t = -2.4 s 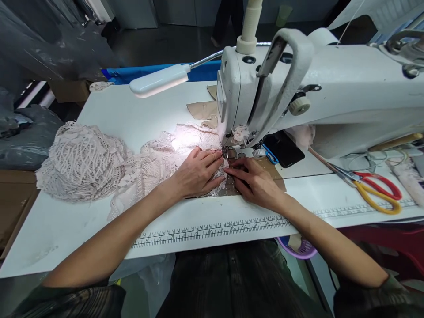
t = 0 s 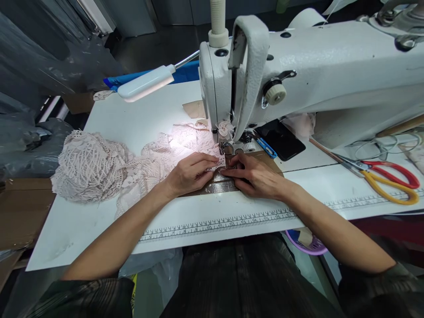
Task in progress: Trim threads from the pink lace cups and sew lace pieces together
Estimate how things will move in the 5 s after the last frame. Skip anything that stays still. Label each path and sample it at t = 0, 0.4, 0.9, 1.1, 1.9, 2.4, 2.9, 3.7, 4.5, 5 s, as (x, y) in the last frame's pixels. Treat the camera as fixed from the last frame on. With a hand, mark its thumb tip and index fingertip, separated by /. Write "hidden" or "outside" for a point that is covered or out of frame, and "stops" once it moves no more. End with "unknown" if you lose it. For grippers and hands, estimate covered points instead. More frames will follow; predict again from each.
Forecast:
blue thread snips: (265, 146) (265, 146) (265, 146) (261, 139) (240, 162) (229, 160) (223, 159) (270, 158) (265, 155) (265, 155)
left hand: (212, 170)/(219, 170) (217, 178)/(221, 177) (217, 177)/(222, 173) (217, 175)/(222, 173) (219, 166)/(213, 151) (216, 163)/(210, 146) (216, 162)/(210, 145) (211, 168)/(216, 167) (218, 178)/(222, 177) (218, 179)/(223, 178)
right hand: (236, 179)/(219, 177) (238, 177)/(220, 172) (240, 169)/(224, 163) (256, 148)/(252, 140) (239, 166)/(239, 166) (221, 162)/(226, 159) (215, 161)/(221, 161) (240, 168)/(231, 165) (234, 182)/(222, 178) (236, 172)/(222, 169)

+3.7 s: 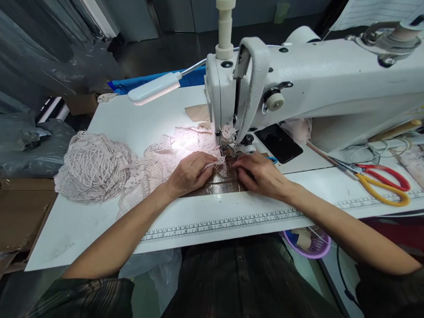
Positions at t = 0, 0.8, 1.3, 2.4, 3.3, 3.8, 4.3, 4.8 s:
blue thread snips: (269, 160) (264, 157) (264, 157) (264, 157) (264, 157) (264, 157) (263, 151) (262, 146)
pink lace cup: (202, 155) (207, 155) (207, 157) (203, 154) (199, 152) (198, 151) (197, 148) (193, 147)
left hand: (212, 169)/(217, 169) (220, 179)/(223, 178) (220, 181)/(224, 179) (222, 183)/(223, 174) (219, 180)/(221, 164) (221, 180)/(221, 158) (221, 180)/(221, 156) (217, 173)/(212, 153)
right hand: (241, 169)/(232, 167) (235, 183)/(223, 179) (237, 173)/(223, 171) (235, 174)/(223, 167) (235, 168)/(223, 162) (237, 164)/(231, 160) (241, 154)/(240, 146) (257, 146)/(252, 140)

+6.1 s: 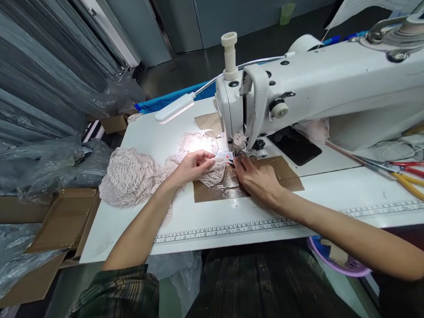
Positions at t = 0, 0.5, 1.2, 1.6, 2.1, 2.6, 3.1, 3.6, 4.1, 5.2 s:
blue thread snips: (233, 163) (240, 165) (260, 177) (258, 185) (222, 223) (212, 220) (213, 223) (241, 196) (249, 181) (225, 180)
pink lace cup: (212, 171) (215, 177) (207, 190) (207, 190) (207, 190) (207, 190) (207, 190) (207, 190) (212, 194) (200, 194)
pink lace cup: (198, 143) (198, 143) (244, 250) (245, 235) (219, 249) (217, 248) (219, 243) (179, 235) (176, 228) (176, 228)
left hand: (217, 163)/(215, 161) (219, 178)/(212, 173) (238, 228)/(238, 218) (230, 207)/(224, 215) (218, 229)/(204, 210) (215, 226)/(205, 206) (214, 223)/(204, 204) (184, 201)/(182, 187) (226, 180)/(223, 179) (216, 188)/(216, 170)
right hand: (244, 169)/(235, 160) (245, 173)/(244, 161) (254, 176)/(250, 170) (250, 187)/(243, 181) (225, 213)/(236, 229) (217, 216)/(227, 226) (218, 218)/(230, 228) (233, 201)/(232, 194) (241, 185)/(240, 185) (229, 177)/(243, 190)

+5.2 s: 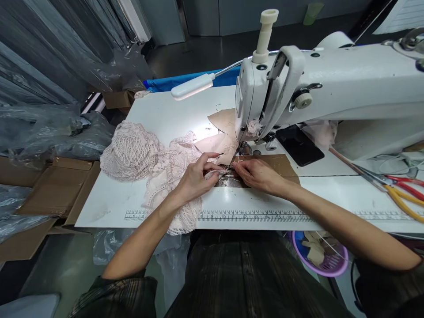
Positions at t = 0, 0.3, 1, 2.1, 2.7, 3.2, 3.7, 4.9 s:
blue thread snips: (229, 168) (227, 167) (226, 166) (282, 161) stops
pink lace cup: (202, 178) (202, 177) (200, 179) (238, 210) (251, 205) (250, 199) (246, 192) (242, 191)
pink lace cup: (176, 205) (176, 205) (176, 205) (165, 244) (159, 224) (197, 206) (202, 203) (202, 203)
left hand: (218, 175)/(220, 158) (220, 174)/(218, 157) (219, 174)/(219, 158) (196, 202)/(196, 195) (198, 197)/(185, 206) (225, 162)/(216, 176) (245, 168)/(245, 149) (249, 168)/(239, 154)
right hand: (232, 166)/(244, 180) (228, 166)/(239, 180) (228, 165)/(238, 180) (264, 201)/(278, 209) (262, 187)/(260, 180) (254, 179)/(251, 175) (245, 170)/(247, 167) (245, 165)/(246, 164)

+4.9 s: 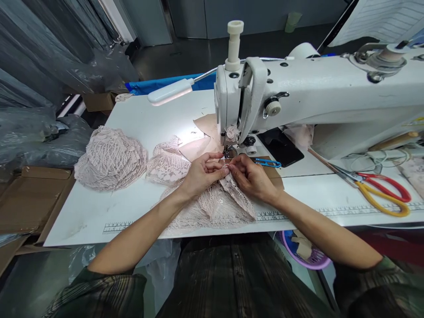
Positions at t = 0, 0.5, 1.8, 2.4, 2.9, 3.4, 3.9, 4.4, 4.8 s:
pink lace cup: (227, 196) (225, 197) (228, 199) (229, 201) (245, 211) (271, 227) (278, 233) outside (244, 224)
pink lace cup: (189, 209) (189, 209) (189, 209) (189, 209) (199, 192) (198, 220) stops
pink lace cup: (168, 165) (168, 165) (168, 165) (168, 165) (168, 165) (174, 166) (161, 169) (225, 204) (213, 188)
left hand: (232, 172)/(224, 158) (232, 171)/(225, 157) (230, 176)/(229, 154) (232, 176)/(232, 158) (217, 218)/(217, 199) (161, 168)/(160, 172) (133, 171)/(133, 173) (211, 183)/(201, 189) (208, 165)/(214, 163)
right hand: (229, 169)/(231, 169) (231, 165)/(230, 170) (236, 174)/(238, 186) (236, 185)/(236, 180) unknown

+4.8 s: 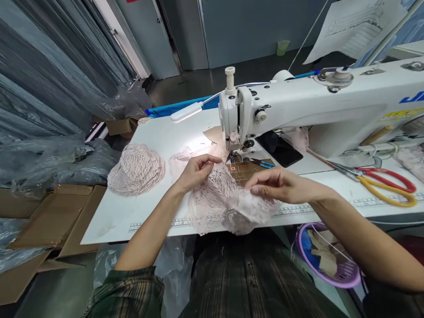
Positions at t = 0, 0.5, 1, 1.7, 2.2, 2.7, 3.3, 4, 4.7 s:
pink lace cup: (250, 210) (244, 197) (244, 196) (249, 198) (264, 178) (261, 182) (265, 182) (239, 188) (222, 192)
pink lace cup: (222, 185) (218, 186) (219, 185) (225, 188) (226, 193) (225, 197) (226, 194) (214, 198) (213, 195)
left hand: (216, 166)/(221, 165) (222, 168)/(215, 161) (226, 175)/(223, 158) (226, 168)/(219, 162) (241, 182)/(235, 174) (246, 191)/(227, 199) (241, 181)/(233, 195) (228, 169)/(227, 176) (218, 179)/(219, 171)
right hand: (251, 191)/(243, 195) (225, 171)/(225, 172) (229, 169)/(228, 171) (246, 188)/(246, 176) (266, 167)/(267, 178) (264, 157)/(264, 164) (263, 161)/(263, 168) (251, 163)/(247, 175) (232, 188)/(234, 174)

